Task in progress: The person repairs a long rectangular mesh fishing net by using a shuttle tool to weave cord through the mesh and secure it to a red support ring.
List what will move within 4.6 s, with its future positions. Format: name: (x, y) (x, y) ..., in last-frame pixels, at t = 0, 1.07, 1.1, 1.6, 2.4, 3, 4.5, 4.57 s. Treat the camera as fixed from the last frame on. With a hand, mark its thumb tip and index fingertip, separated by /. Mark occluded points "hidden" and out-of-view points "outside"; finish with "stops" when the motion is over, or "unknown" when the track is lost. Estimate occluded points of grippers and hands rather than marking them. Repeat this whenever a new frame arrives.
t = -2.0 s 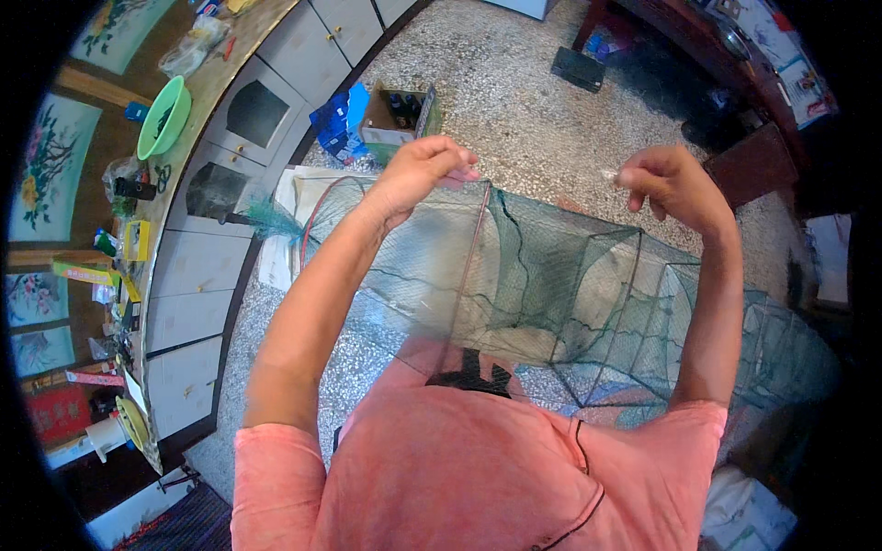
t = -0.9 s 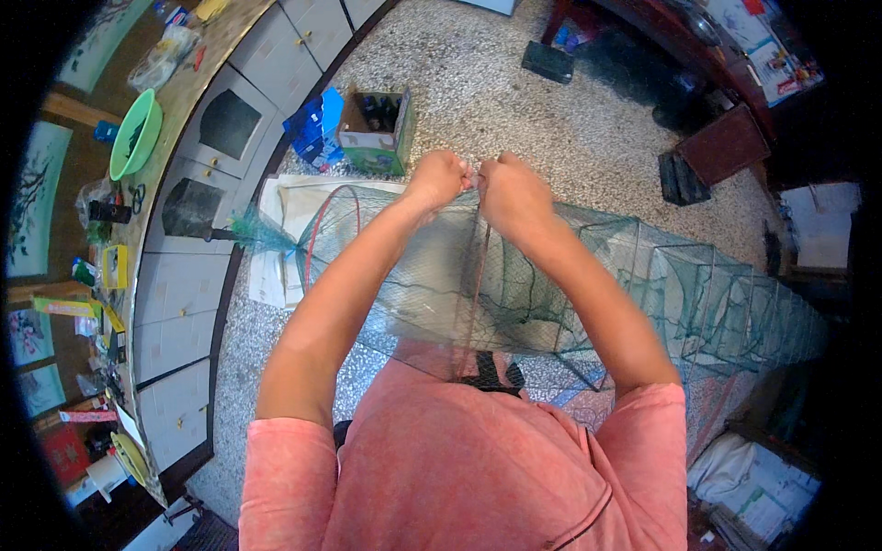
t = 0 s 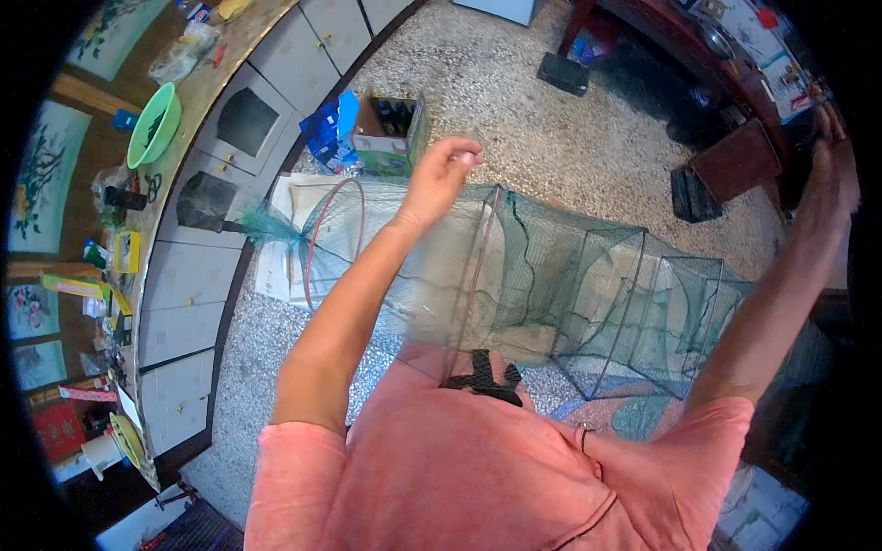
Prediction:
long green mesh fishing net: (565, 289) (541, 276) (541, 276) (543, 283) (529, 270) (515, 276) (495, 273) (492, 265)
netting shuttle with dark cord: hidden (479, 168) (478, 169) (466, 166) (447, 162) (420, 181) (387, 180) (379, 183)
left hand: (472, 158)/(478, 148) (424, 189)/(434, 197) (423, 190)/(433, 196) (440, 199)/(441, 192) (384, 186)/(392, 194) (371, 195)/(379, 199) (353, 193)/(361, 199) (359, 196)/(366, 199)

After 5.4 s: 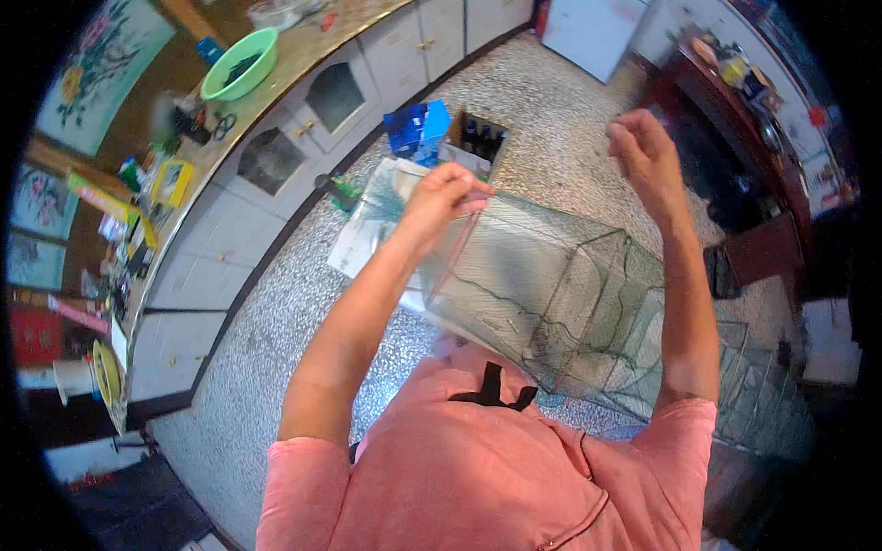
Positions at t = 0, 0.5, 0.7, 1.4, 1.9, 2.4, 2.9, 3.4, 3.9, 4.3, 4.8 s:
long green mesh fishing net: (599, 317) (583, 294) (579, 286) (568, 269) (570, 278) (566, 279) (568, 271) (567, 276) (560, 282) (565, 289) (565, 287)
netting shuttle with dark cord: (528, 189) (526, 184) (523, 185) (535, 194) (529, 194) (498, 194) (536, 83) (527, 178) (498, 186) (445, 177) (485, 202)
left hand: (474, 177)/(478, 182) (457, 177)/(458, 182) (460, 187)/(461, 192) (490, 194)/(488, 200) (489, 199)/(485, 203) (454, 193)/(453, 197) (495, 196)/(502, 188) (458, 175)/(461, 184) (460, 202)/(461, 205) (459, 190)/(463, 190) (487, 193)/(498, 194)
right hand: (613, 137)/(608, 139) (531, 184)/(528, 179) (526, 186)/(521, 182) (530, 203)/(526, 199) (520, 205)/(517, 203) (488, 210)/(486, 201) (578, 51)/(555, 57) (527, 180)/(525, 173) (481, 198)/(484, 193) (427, 179)/(434, 177) (603, 1)/(588, 12)

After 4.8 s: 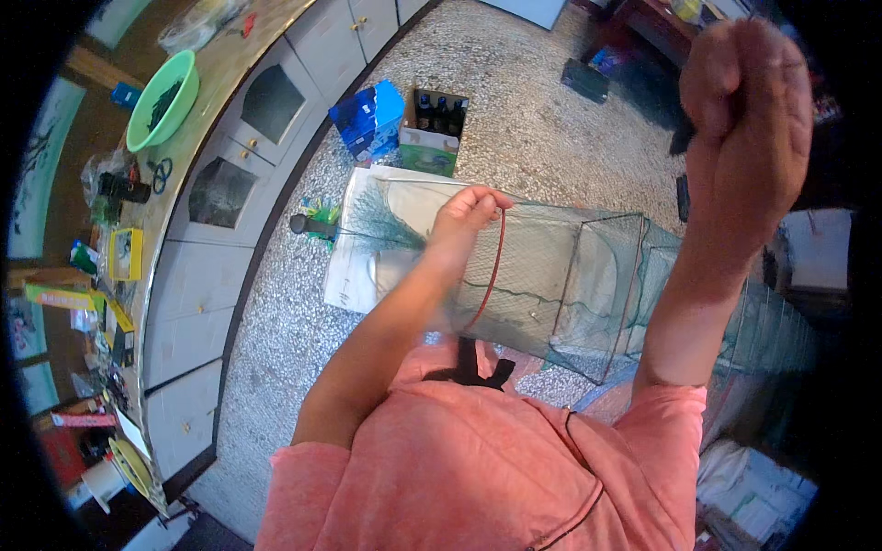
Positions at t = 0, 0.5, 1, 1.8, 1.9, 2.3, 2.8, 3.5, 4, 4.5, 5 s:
long green mesh fishing net: (599, 289) (612, 289) (600, 285) (603, 303) (597, 304) (608, 302) (599, 299) (597, 296) (603, 296) (595, 308) (603, 311)
netting shuttle with dark cord: (504, 218) (549, 236) (514, 222) (545, 247) (549, 251) (565, 265) (519, 260) (523, 254) (553, 266) (616, 294) (654, 289)
left hand: (497, 202)/(507, 199) (484, 247)/(495, 247) (471, 239)/(477, 240) (498, 243)/(510, 222) (483, 243)/(495, 234) (469, 278)/(477, 279) (463, 281)/(468, 281) (467, 285)/(472, 288) (483, 282)/(478, 245) (491, 282)/(497, 277) (471, 302)/(479, 299)
right hand: (744, 62)/(716, 60) (542, 231)/(541, 227) (481, 218)/(484, 212) (790, 221)/(738, 203) (643, 221)/(632, 211) (529, 262)/(529, 259) (479, 253)/(479, 247) (474, 266)/(480, 260) (382, 273)/(391, 259) (695, 274)/(700, 253) (634, 286)/(634, 281)

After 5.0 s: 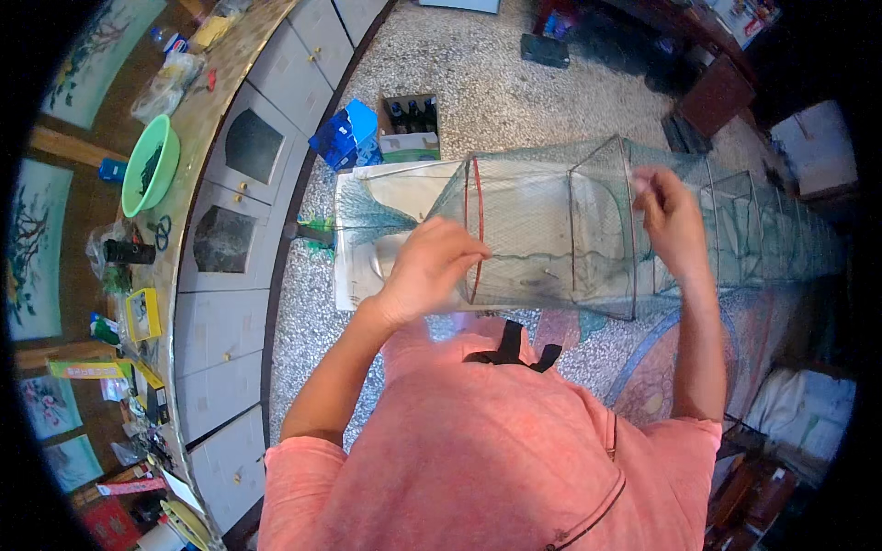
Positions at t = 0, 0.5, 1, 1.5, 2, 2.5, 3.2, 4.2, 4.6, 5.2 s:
netting shuttle with dark cord: (650, 193) (525, 248) (501, 244) (508, 241) (591, 247) (758, 270) (526, 264) (623, 297) (701, 328) hidden
left hand: (467, 258)/(475, 252) (467, 281)/(471, 277) (451, 301)/(455, 299) (466, 293)/(470, 283) (461, 283)/(465, 271) (488, 287)/(497, 273) (470, 310)/(477, 305) (476, 318)/(474, 291) (497, 308)/(490, 279) (470, 296)/(462, 308)
right hand: (630, 196)/(628, 192) (512, 258)/(505, 247) (467, 259)/(465, 252) (469, 270)/(466, 259) (366, 322)/(367, 312) (838, 279)/(842, 242) (495, 288)/(484, 281) (390, 330)/(384, 312) (809, 327)/(804, 291) (718, 300)/(705, 303)

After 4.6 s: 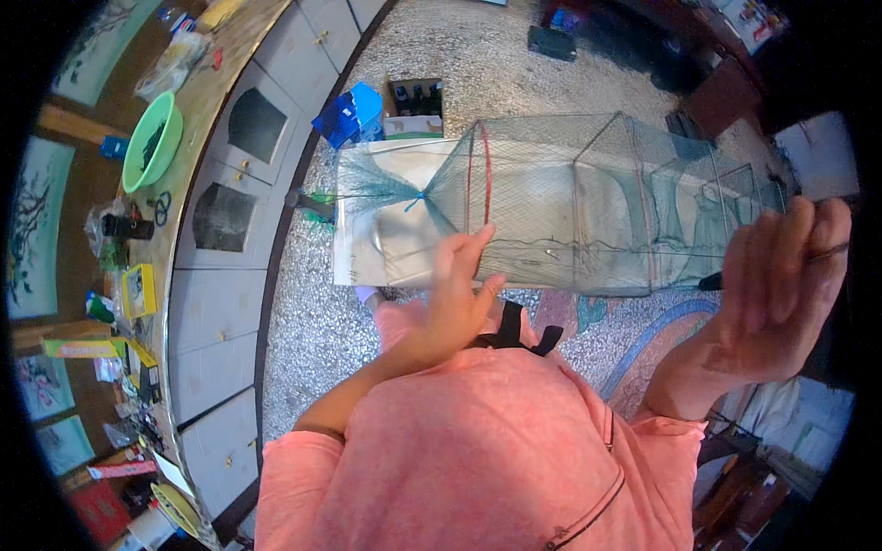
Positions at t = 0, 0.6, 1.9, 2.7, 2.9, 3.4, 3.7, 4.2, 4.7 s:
long green mesh fishing net: (613, 207) (630, 214) (660, 215) (623, 198) (614, 195) (610, 198) (606, 197) (609, 197) (618, 197)
netting shuttle with dark cord: (719, 280) hidden (669, 308) (554, 144) (521, 150) (476, 155) (473, 160) (584, 134) (823, 135)
left hand: (502, 281)/(495, 250) (475, 267)/(466, 279) (454, 117)/(453, 129) (471, 187)/(471, 185) (471, 185)/(473, 188) (445, 197)/(442, 191) (462, 198)/(466, 203) (460, 188)/(455, 164) (480, 182)/(489, 172)
right hand: (825, 276)/(816, 241) (722, 289)/(709, 292) (705, 285)/(693, 274) (518, 148)/(517, 144) (509, 153)/(507, 151) (463, 162)/(464, 155) (460, 170)/(463, 162) (338, 100)/(354, 102) unknown

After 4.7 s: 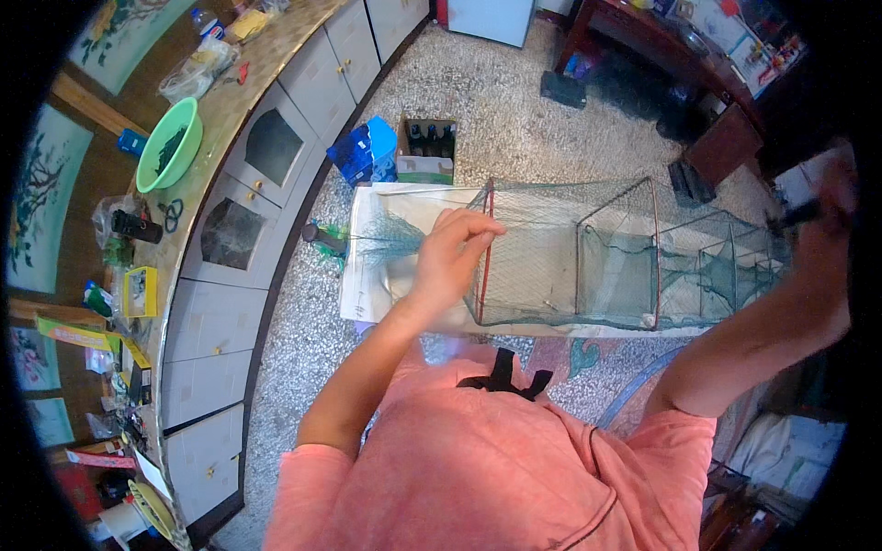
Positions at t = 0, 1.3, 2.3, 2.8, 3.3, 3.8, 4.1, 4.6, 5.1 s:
netting shuttle with dark cord: (802, 215) (484, 243) (786, 282) (558, 266) (521, 268) (525, 258) (516, 259) (760, 272) (569, 274)
left hand: (487, 238)/(496, 230) (443, 280)/(451, 277) (488, 270)/(499, 255) (469, 308)/(478, 303) (465, 313)/(469, 310) (467, 313)/(470, 311) (469, 314)/(474, 302) (496, 301)/(493, 258) (466, 338)/(473, 334)

